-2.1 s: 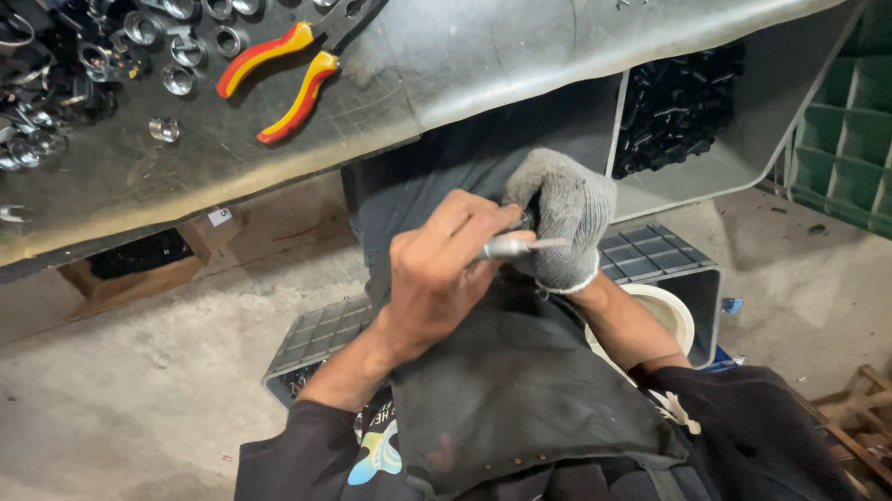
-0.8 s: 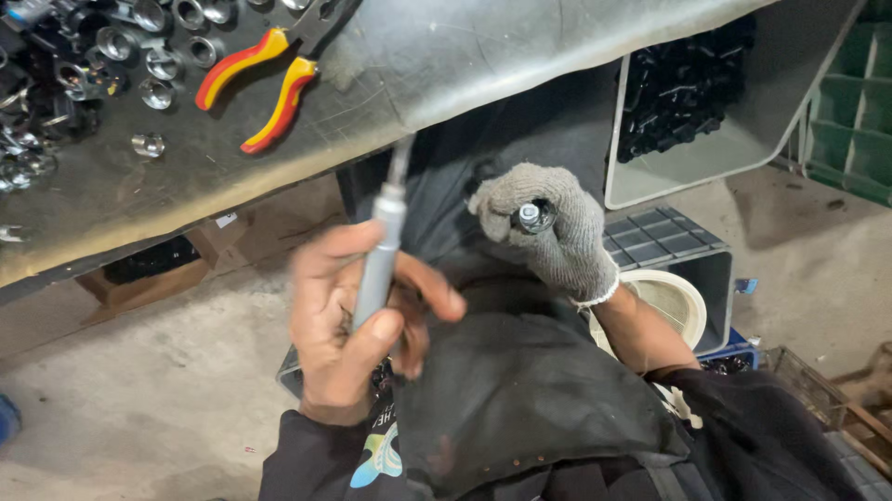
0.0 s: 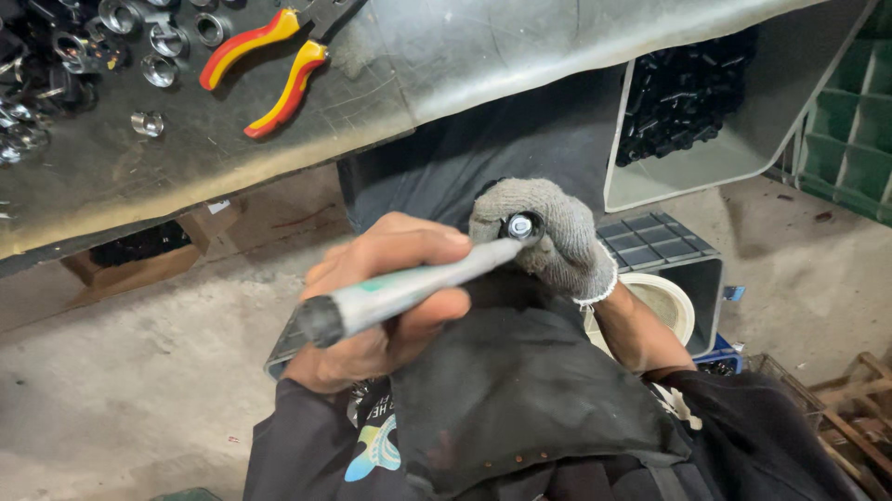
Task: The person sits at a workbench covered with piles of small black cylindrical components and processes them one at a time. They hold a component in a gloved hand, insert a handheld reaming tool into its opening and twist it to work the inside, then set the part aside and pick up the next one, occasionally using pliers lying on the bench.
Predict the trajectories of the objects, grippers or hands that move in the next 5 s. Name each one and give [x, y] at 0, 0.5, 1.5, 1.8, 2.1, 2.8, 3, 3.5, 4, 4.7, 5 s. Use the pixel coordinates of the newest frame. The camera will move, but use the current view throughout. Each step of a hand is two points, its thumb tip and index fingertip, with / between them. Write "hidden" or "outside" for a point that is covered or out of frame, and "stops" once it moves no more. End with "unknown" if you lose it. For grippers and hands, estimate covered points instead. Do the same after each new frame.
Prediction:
gray pen-shaped reaming tool: [411, 285] [446, 261] [450, 292] [464, 278] [489, 284] [353, 406] [355, 343] [483, 311] [513, 254] [475, 311] [317, 279]
black cylindrical lock housing: [521, 227] [527, 230] [566, 256] [578, 254] [584, 258] [555, 267] [555, 260] [579, 262] [564, 256] [535, 245] [518, 238]
left hand: [472, 304]/[440, 246] [496, 254]/[470, 227] [501, 291]/[488, 259] [508, 283]/[493, 256] [517, 291]/[496, 271] [488, 355]/[464, 307] [467, 291]/[448, 267] [518, 300]/[496, 286] [536, 297]/[508, 271] [549, 300]/[517, 257] [296, 335]/[317, 252]
right hand: [518, 253]/[486, 217] [515, 253]/[492, 220] [526, 265]/[526, 250] [541, 248]/[541, 236] [546, 249]/[547, 242] [544, 267]/[533, 260] [545, 264]/[530, 254] [541, 256]/[540, 251] [534, 284]/[526, 273] [540, 290]/[530, 257] [532, 263]/[488, 225]

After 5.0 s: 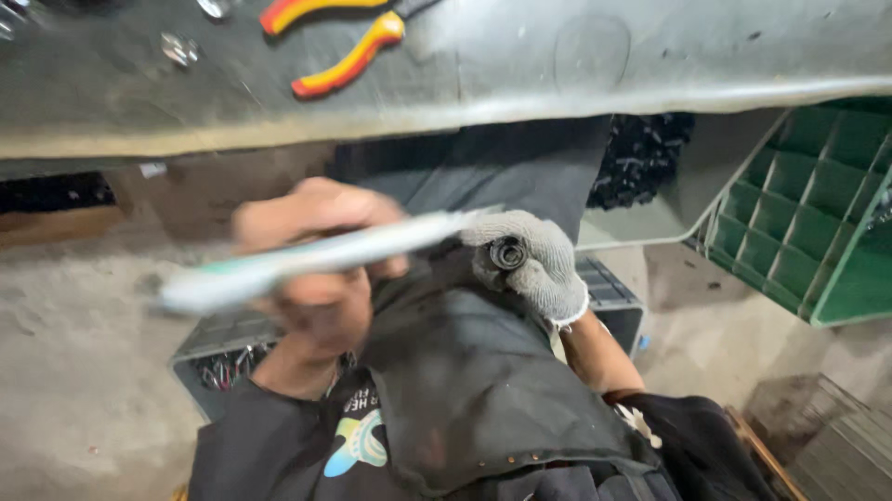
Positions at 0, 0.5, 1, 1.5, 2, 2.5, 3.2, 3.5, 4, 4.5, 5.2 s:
gray pen-shaped reaming tool: [328, 256] [320, 205] [395, 212] [483, 195] [471, 189] [436, 181] [351, 99] [355, 111] [468, 184] [411, 134] [481, 239]
black cylindrical lock housing: [507, 253] outside hidden hidden hidden hidden hidden hidden hidden hidden hidden
black cylindrical lock housing: hidden hidden hidden [571, 236] [516, 233] [481, 217] [425, 136] [433, 169] [487, 213] [539, 198] [546, 209]
left hand: [302, 310]/[327, 230] [315, 214]/[341, 176] [410, 215]/[420, 199] [517, 233]/[514, 203] [520, 246]/[508, 217] [503, 237]/[482, 189] [445, 152]/[397, 99] [454, 184]/[404, 128] [516, 251]/[505, 180] [443, 210]/[449, 168] [460, 259]/[489, 217]
right hand: [521, 277]/[477, 238] outside [704, 183]/[730, 162] [719, 236]/[705, 224] [574, 221]/[635, 152] [488, 236]/[499, 177] [574, 25]/outside [514, 148]/[532, 112] [487, 225]/[496, 180] [505, 189]/[510, 167] [515, 206]/[519, 184]

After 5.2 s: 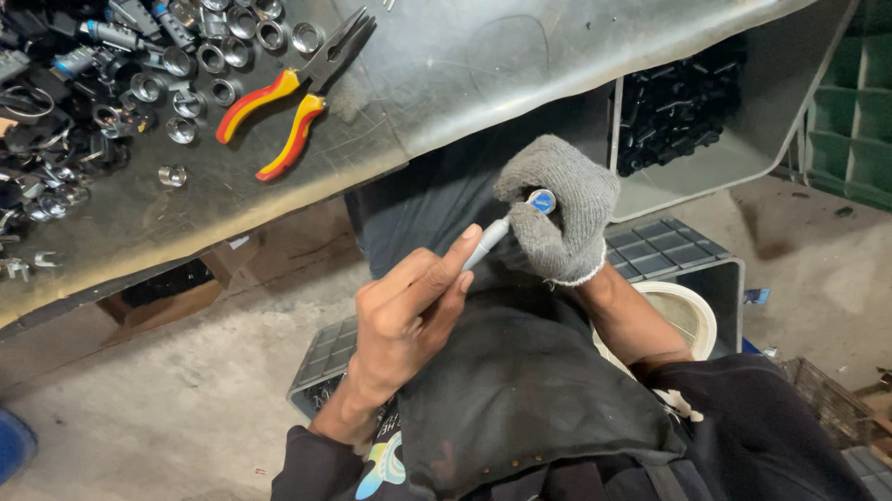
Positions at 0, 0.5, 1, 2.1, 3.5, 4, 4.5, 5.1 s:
gray pen-shaped reaming tool: [477, 250] [489, 257] [476, 244] [488, 283] [381, 181] outside [355, 104] [420, 169]
black cylindrical lock housing: [541, 203] [547, 215] [527, 191] [530, 237] [624, 22] [550, 131] [539, 157] [523, 177]
blue-faced lock core: [541, 202] [547, 214] [521, 191] [530, 233] [627, 12] [548, 122] [537, 150] [518, 174]
key ring with black keys and lock cylinder: hidden hidden hidden hidden outside outside [485, 147] [498, 164]
left hand: [466, 272]/[474, 230] [479, 285]/[487, 236] [475, 258]/[468, 222] [497, 291]/[499, 294] [422, 173]/[392, 160] outside [443, 130]/[439, 113] [494, 174]/[482, 149]
right hand: [508, 208]/[507, 184] [511, 207]/[513, 212] [491, 194]/[502, 187] [469, 234]/[489, 244] [573, 52]/[587, 3] [525, 154]/[529, 112] [518, 182]/[518, 137] [507, 195]/[510, 156]

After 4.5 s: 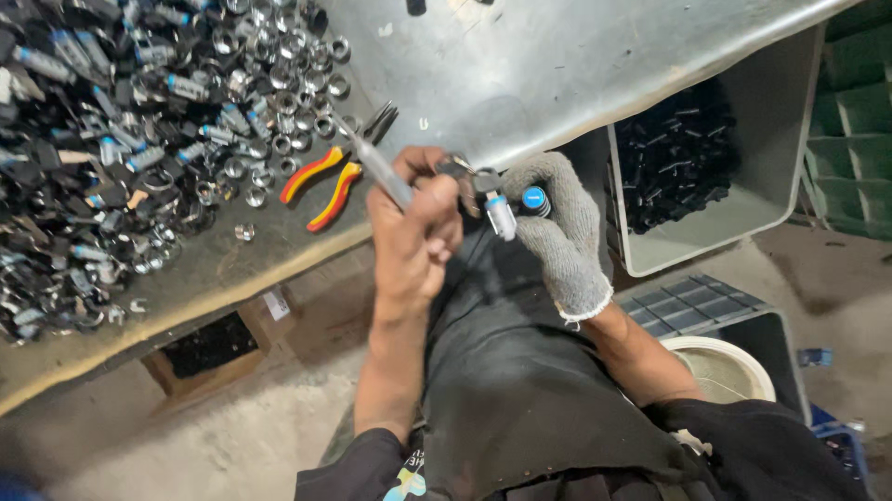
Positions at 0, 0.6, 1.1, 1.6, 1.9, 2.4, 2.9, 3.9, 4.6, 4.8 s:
gray pen-shaped reaming tool: [382, 170] [436, 221] [425, 252] [440, 268] [466, 282] [487, 268] [477, 268] [483, 213] [473, 208] [477, 210]
black cylindrical lock housing: [537, 203] [525, 222] [531, 238] [534, 244] [535, 238] [524, 234] [484, 248] [548, 196] [547, 173] [541, 176]
blue-faced lock core: [534, 198] [521, 219] [524, 237] [527, 245] [528, 241] hidden hidden hidden hidden hidden
key ring with black keys and lock cylinder: [484, 192] [498, 208] [493, 236] [497, 247] [500, 249] [500, 248] hidden hidden hidden hidden
left hand: [452, 185]/[449, 174] [499, 220]/[487, 201] [491, 245]/[480, 228] [502, 254]/[496, 235] [490, 257]/[487, 239] [492, 257]/[489, 239] [453, 284]/[461, 256] [520, 213]/[504, 195] [502, 204]/[495, 187] [508, 209]/[496, 192]
right hand: [521, 226]/[517, 189] [512, 238]/[512, 205] [523, 253]/[512, 222] [529, 257]/[515, 225] [540, 246]/[522, 216] [534, 242]/[512, 210] [496, 253]/[481, 231] [530, 219]/[520, 181] [529, 184]/[533, 158] [523, 188]/[525, 166]

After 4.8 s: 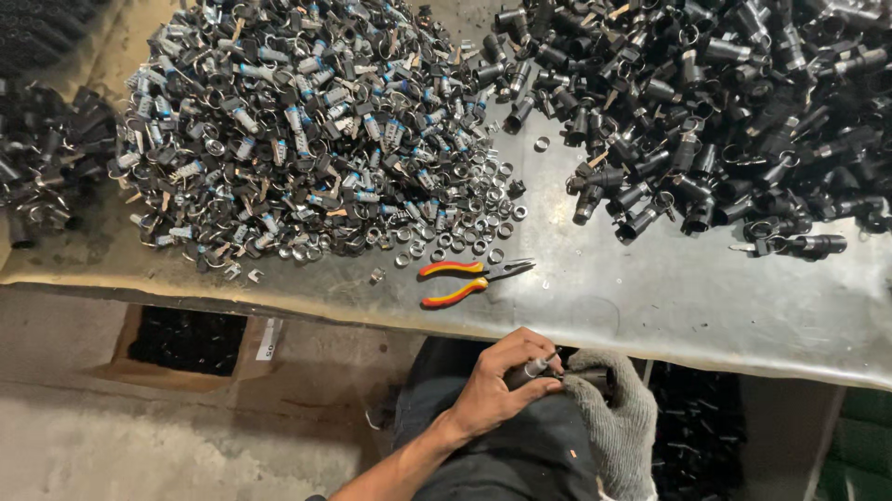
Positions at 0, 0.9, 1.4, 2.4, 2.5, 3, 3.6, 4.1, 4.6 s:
gray pen-shaped reaming tool: [530, 370] [512, 375] [518, 400] [443, 374] [455, 366] [443, 397] [418, 416] [480, 417] [477, 427]
black cylindrical lock housing: [588, 376] [591, 386] [578, 378] [543, 421] [535, 428] [538, 451] [535, 449] [527, 460] [529, 460]
left hand: [555, 385]/[553, 365] [547, 385]/[545, 394] [554, 396]/[544, 381] [442, 363]/[443, 337] [447, 386]/[450, 341] [440, 401]/[432, 362] [426, 434]/[428, 403] [504, 432]/[501, 393] [504, 440]/[505, 416]
right hand: [569, 377]/[579, 361] [564, 376]/[568, 369] [568, 379]/[572, 360] [529, 421]/[532, 384] [522, 427]/[526, 391] [520, 457]/[523, 410] [521, 445]/[515, 419] [513, 463]/[518, 428] [514, 464]/[513, 430]

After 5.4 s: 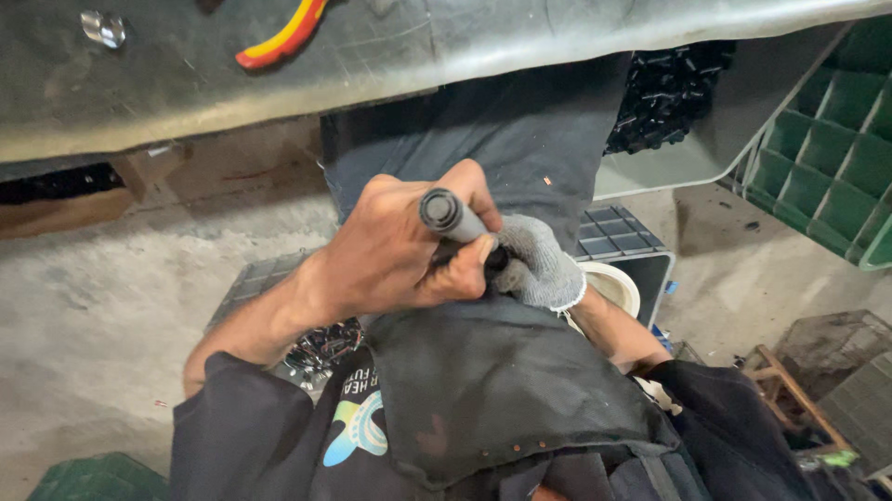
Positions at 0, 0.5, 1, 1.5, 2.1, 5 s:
gray pen-shaped reaming tool: [457, 223] [436, 283] [420, 250] [456, 223] [454, 198] [291, 221]
black cylindrical lock housing: [498, 257] [540, 250] [503, 231] [699, 157] hidden hidden
left hand: [488, 246]/[482, 225] [504, 288]/[493, 254] [479, 235]/[475, 233] [492, 218]/[485, 212] [491, 196]/[483, 200] [303, 145]/[255, 159]
right hand: [487, 279]/[475, 243] [522, 249]/[510, 228] [490, 242]/[480, 206] [724, 154]/[718, 117] [801, 88]/[834, 51] unknown

